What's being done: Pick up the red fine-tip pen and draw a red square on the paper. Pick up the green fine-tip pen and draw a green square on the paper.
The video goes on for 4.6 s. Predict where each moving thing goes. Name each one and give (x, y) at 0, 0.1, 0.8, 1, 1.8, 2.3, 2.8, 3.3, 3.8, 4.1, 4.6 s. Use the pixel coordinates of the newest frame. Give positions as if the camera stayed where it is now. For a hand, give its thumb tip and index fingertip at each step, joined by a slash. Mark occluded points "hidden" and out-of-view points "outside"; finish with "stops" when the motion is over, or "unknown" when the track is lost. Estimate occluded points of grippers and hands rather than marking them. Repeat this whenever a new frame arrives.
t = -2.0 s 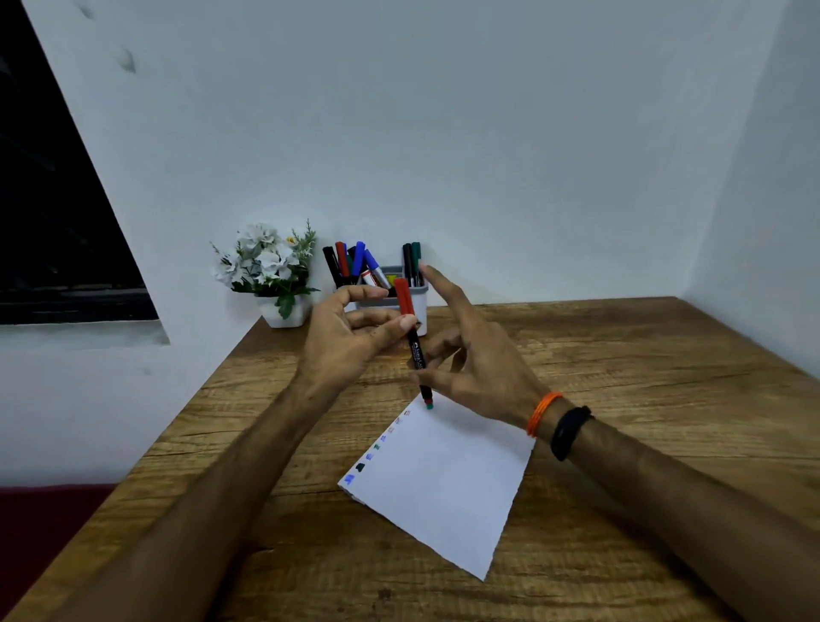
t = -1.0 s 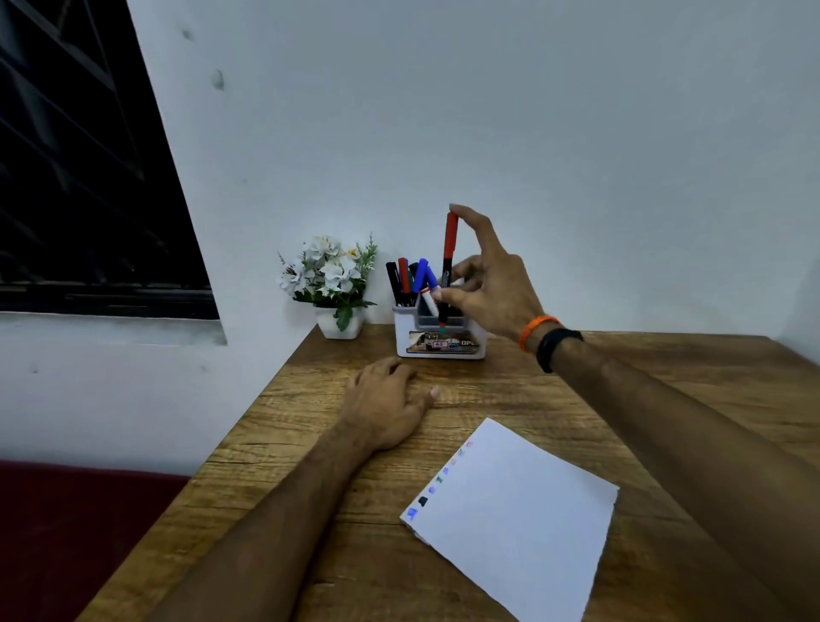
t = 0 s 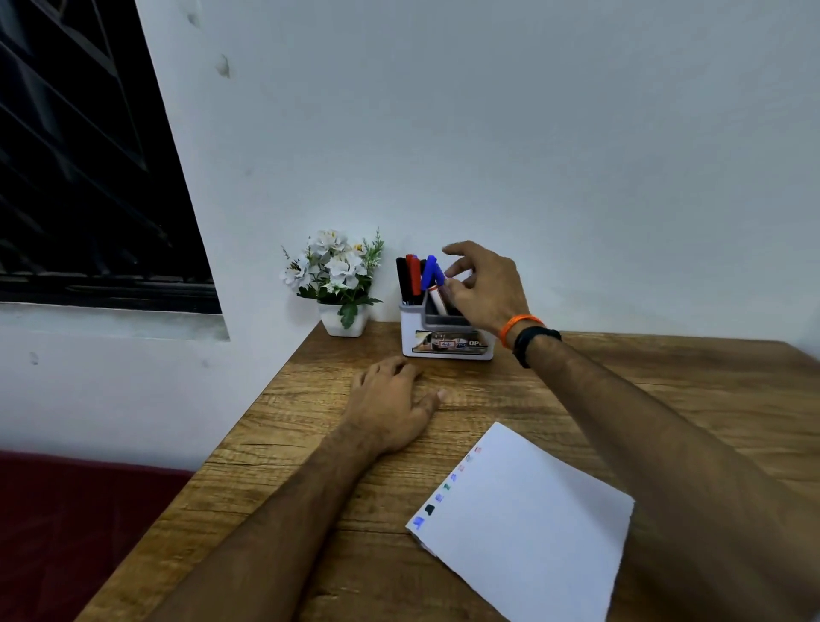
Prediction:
green fine-tip pen: (489, 289) (489, 289) (489, 289) (489, 288) (500, 245) (506, 400) (511, 360) (513, 379) (525, 388) (527, 392) (533, 382)
green pen cap: (489, 269) (489, 269) (489, 269) (490, 272) (505, 202) (470, 360) (471, 377) (473, 396) (480, 403) (481, 407) (454, 399)
left hand: (442, 388)/(421, 364) (443, 385)/(425, 365) (461, 391)/(446, 367) (460, 392)/(446, 366) (460, 390)/(446, 368) (482, 353)/(475, 354) (473, 374)/(475, 373) (502, 390)/(509, 405) (507, 392)/(514, 405) (513, 395)/(523, 411) (508, 407)/(499, 398)
right hand: (452, 283)/(444, 251) (471, 284)/(466, 263) (482, 287)/(487, 257) (481, 290)/(489, 264) (490, 226)/(487, 218) (475, 383)/(483, 356) (504, 352)/(502, 350) (484, 360)/(490, 383) (489, 357)/(508, 394) (486, 360)/(503, 388) (502, 346)/(503, 366)

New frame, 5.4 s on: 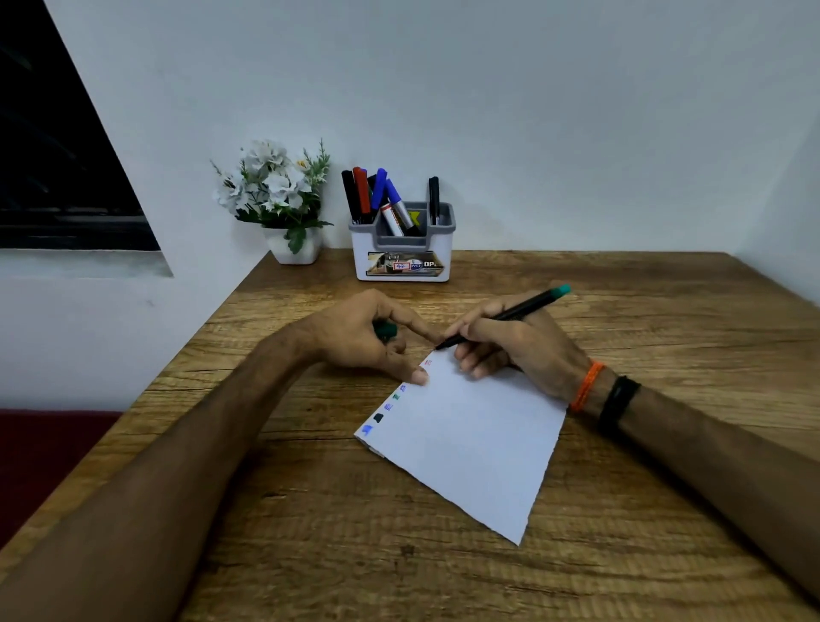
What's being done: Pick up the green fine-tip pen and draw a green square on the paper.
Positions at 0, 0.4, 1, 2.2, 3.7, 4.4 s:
green fine-tip pen: (502, 318) (502, 320) (498, 321) (499, 320) (504, 316) (512, 290)
green pen cap: (384, 330) (388, 332) (388, 332) (388, 333) (388, 332) (404, 302)
left hand: (427, 376)/(448, 339) (431, 382)/(453, 341) (430, 382)/(452, 344) (431, 382)/(450, 340) (432, 383)/(453, 344) (412, 308)/(429, 305)
right hand: (462, 330)/(448, 338) (462, 335)/(449, 342) (460, 336)/(446, 342) (461, 338)/(448, 344) (463, 331)/(454, 340) (479, 279)/(464, 291)

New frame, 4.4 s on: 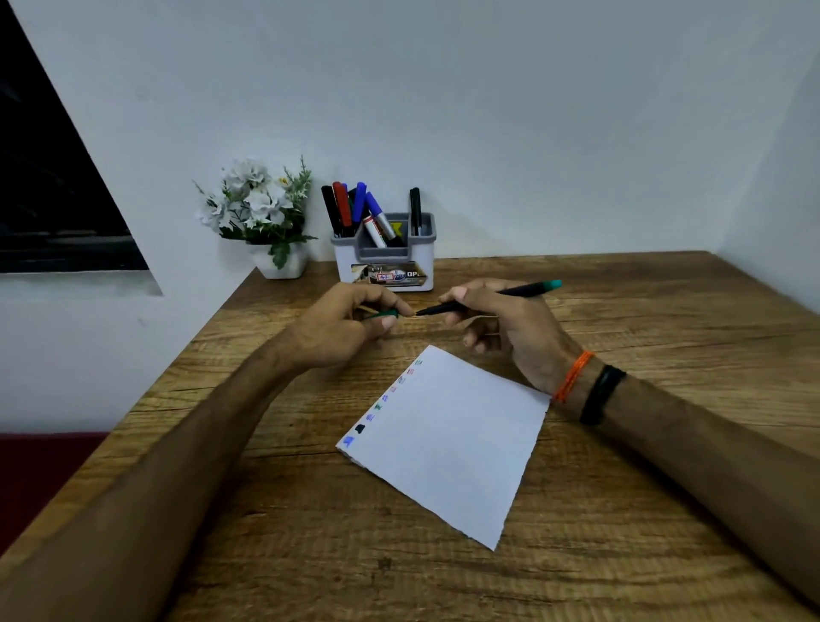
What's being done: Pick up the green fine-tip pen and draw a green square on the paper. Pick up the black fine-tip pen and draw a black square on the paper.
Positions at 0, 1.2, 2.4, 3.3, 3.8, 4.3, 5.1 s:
green fine-tip pen: (488, 298) (441, 302) (418, 304) (356, 176) (342, 176) (338, 224) (347, 220)
green pen cap: (384, 313) (399, 299) (419, 250) (361, 135) (343, 140) (335, 210) (345, 202)
left hand: (393, 319)/(409, 315) (395, 269)/(405, 298) (424, 281)/(394, 240) (384, 316)/(356, 301) (384, 317)/(355, 301) (384, 316)/(354, 302) (393, 313)/(375, 293)
right hand: (455, 288)/(441, 300) (448, 290)/(454, 311) (406, 328)/(418, 204) (346, 206)/(363, 99) (337, 208)/(341, 106) (365, 219)/(327, 185) (427, 207)/(425, 195)

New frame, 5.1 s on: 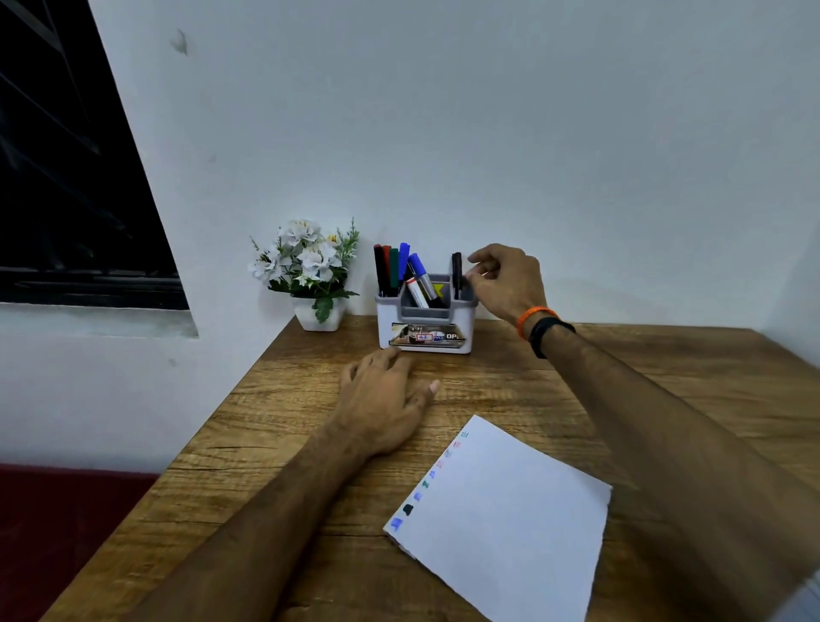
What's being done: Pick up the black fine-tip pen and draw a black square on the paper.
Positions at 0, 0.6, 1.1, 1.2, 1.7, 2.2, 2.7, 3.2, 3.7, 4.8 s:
black fine-tip pen: (457, 285) (458, 284) (481, 241) (487, 247) (487, 389) (475, 357) (498, 367) (520, 381) (560, 386) (540, 406)
black pen cap: (456, 267) (455, 265) (481, 200) (490, 201) (477, 324) (413, 332) (442, 379) (453, 390) (422, 405) (421, 418)
left hand: (436, 379)/(416, 355) (440, 383)/(419, 361) (440, 385)/(420, 361) (446, 372)/(426, 345) (481, 367)/(464, 335) (449, 341)/(440, 328) (474, 369)/(479, 388) (502, 384)/(509, 380) (475, 457)/(476, 392) (473, 465)/(485, 410)
right hand: (471, 273)/(469, 261) (452, 274)/(462, 258) (471, 212)/(483, 198) (480, 213)/(491, 201) (475, 329)/(479, 316) (485, 351)/(487, 344) (482, 333)/(468, 351) (483, 347)/(464, 364) (502, 367)/(496, 380) (492, 412)/(488, 419)

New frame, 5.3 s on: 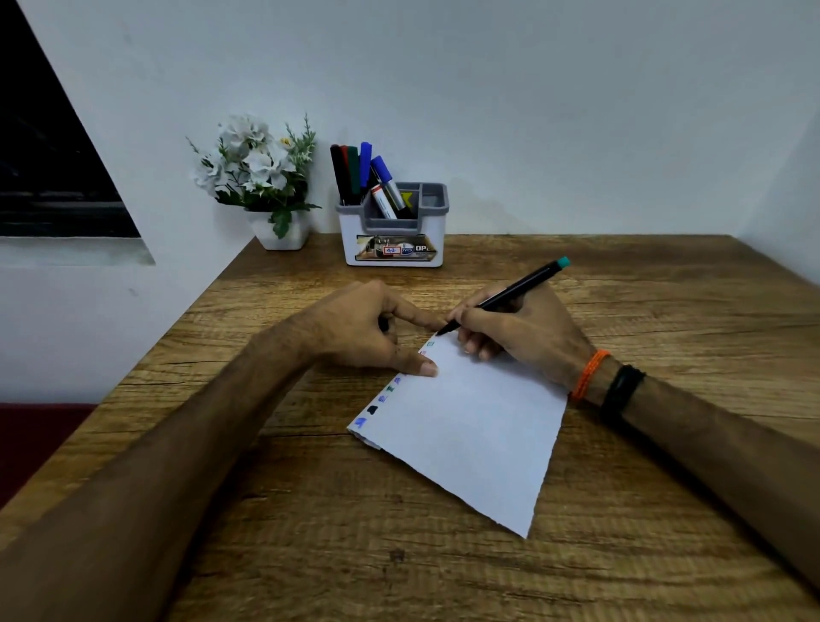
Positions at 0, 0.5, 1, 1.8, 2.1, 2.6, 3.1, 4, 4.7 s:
black fine-tip pen: (502, 296) (502, 297) (502, 297) (502, 296) (515, 288) (525, 270) (510, 271) (451, 282) (446, 269)
black pen cap: (383, 323) (383, 323) (383, 324) (384, 324) (382, 323) (389, 283) (403, 282) (394, 270) (389, 260)
left hand: (440, 366)/(453, 319) (440, 364)/(452, 317) (441, 366)/(453, 321) (439, 365)/(451, 321) (439, 365)/(451, 320) (401, 300)/(412, 276) (423, 300)/(419, 278) (428, 257)/(430, 277) (423, 244)/(417, 256)
right hand: (461, 315)/(455, 322) (464, 317)/(454, 322) (463, 316)/(455, 322) (461, 316)/(457, 323) (472, 302)/(463, 311) (496, 262)/(470, 269) (487, 258)/(467, 268) (470, 271)/(460, 285) (461, 262)/(455, 277)

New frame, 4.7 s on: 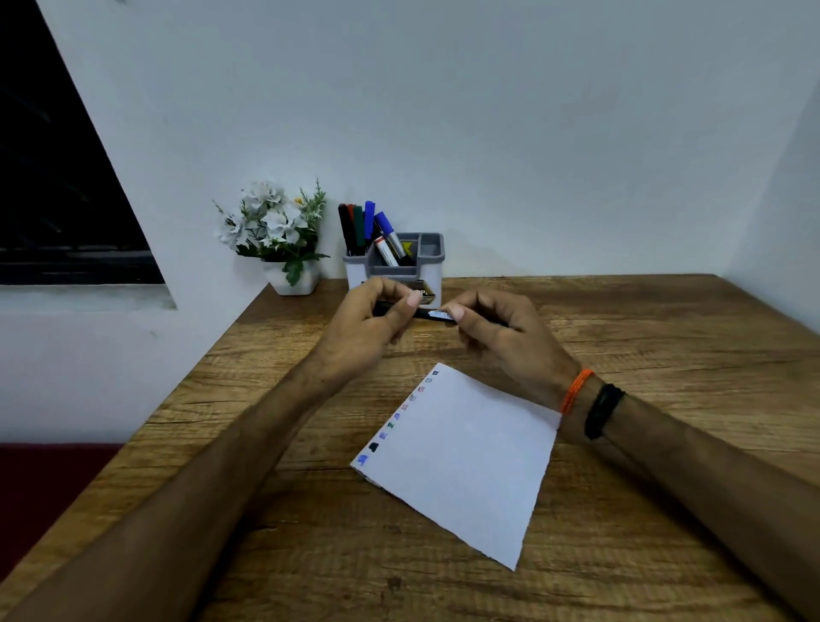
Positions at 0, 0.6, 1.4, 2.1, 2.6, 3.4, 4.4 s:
black fine-tip pen: (438, 314) (433, 300) (364, 195) (346, 202) (343, 214) (351, 238) (351, 238)
black pen cap: (387, 308) (426, 249) (363, 157) (343, 166) (337, 184) (346, 219) (346, 219)
white sheet of paper: (464, 457) (464, 457) (464, 457) (464, 457) (464, 457) (464, 457) (459, 398)
left hand: (418, 292)/(414, 302) (437, 290)/(398, 246) (387, 332)/(361, 315) (385, 332)/(360, 315) (385, 332)/(360, 315) (385, 333)/(358, 316) (445, 399)/(424, 394)
right hand: (452, 307)/(448, 321) (431, 317)/(434, 204) (359, 216)/(369, 130) (345, 223)/(344, 145) (345, 225)/(338, 171) (394, 258)/(386, 227) (473, 365)/(487, 365)

